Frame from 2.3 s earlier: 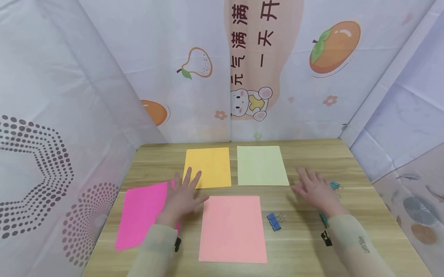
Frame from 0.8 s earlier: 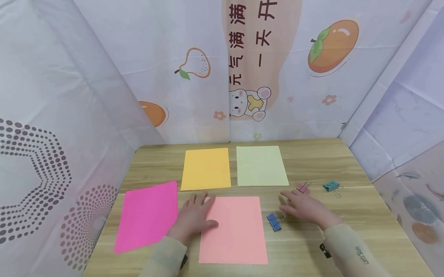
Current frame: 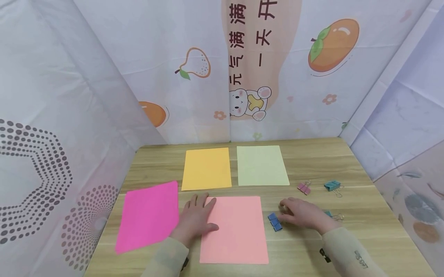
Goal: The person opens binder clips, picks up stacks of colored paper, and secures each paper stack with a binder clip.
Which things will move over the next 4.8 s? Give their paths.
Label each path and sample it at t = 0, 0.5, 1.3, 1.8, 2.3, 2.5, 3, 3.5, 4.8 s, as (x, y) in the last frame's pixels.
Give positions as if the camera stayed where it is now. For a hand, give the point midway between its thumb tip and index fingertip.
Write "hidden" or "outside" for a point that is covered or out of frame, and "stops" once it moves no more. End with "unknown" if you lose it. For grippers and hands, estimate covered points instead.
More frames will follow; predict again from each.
blue binder clip: (275, 222) (275, 222) (275, 222) (276, 222) (278, 221) (278, 219) (278, 216) (279, 213) (279, 210)

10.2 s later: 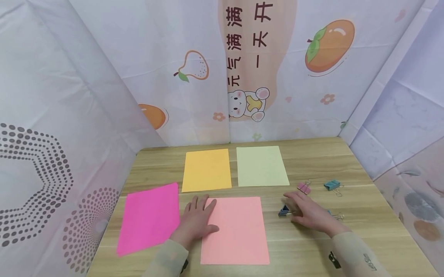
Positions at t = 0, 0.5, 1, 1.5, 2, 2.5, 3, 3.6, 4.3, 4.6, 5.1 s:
right hand: (288, 209) (286, 211) (287, 212) (288, 214) (289, 216) (289, 217) stops

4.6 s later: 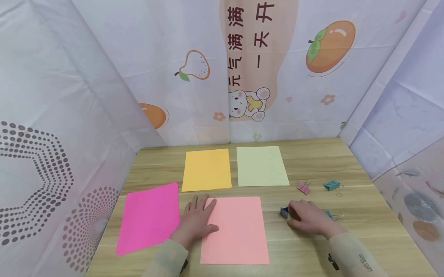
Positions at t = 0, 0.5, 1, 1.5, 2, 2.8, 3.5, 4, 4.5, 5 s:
right hand: (289, 221) (287, 220) (287, 219) (287, 216) (289, 213) (288, 212) stops

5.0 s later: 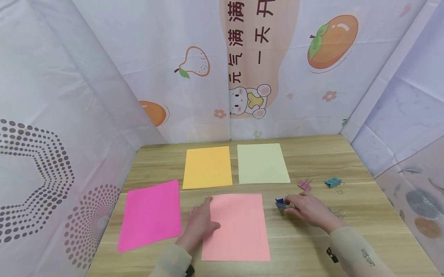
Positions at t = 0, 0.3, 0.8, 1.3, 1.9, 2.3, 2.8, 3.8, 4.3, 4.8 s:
blue binder clip: (280, 204) (280, 204) (280, 204) (278, 204) (276, 202) (275, 200) (274, 200) (269, 201) stops
salmon pink paper stack: (235, 226) (236, 226) (235, 227) (233, 225) (237, 217) (239, 210) stops
left hand: (213, 213) (209, 210) (208, 212) (207, 213) (208, 201) (209, 196) (210, 198) (213, 198) stops
right hand: (286, 209) (285, 210) (285, 211) (283, 212) (280, 209) (280, 206) (278, 206) (273, 206) stops

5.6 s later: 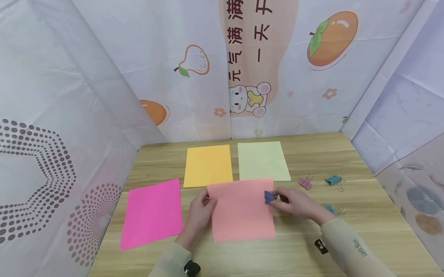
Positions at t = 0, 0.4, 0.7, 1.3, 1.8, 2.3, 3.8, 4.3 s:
blue binder clip: (269, 197) (268, 197) (267, 198) (269, 200) (270, 203) stops
salmon pink paper stack: (242, 210) (242, 210) (242, 211) (244, 214) (245, 216) (245, 218) stops
left hand: (214, 196) (214, 198) (213, 198) (216, 201) (217, 204) stops

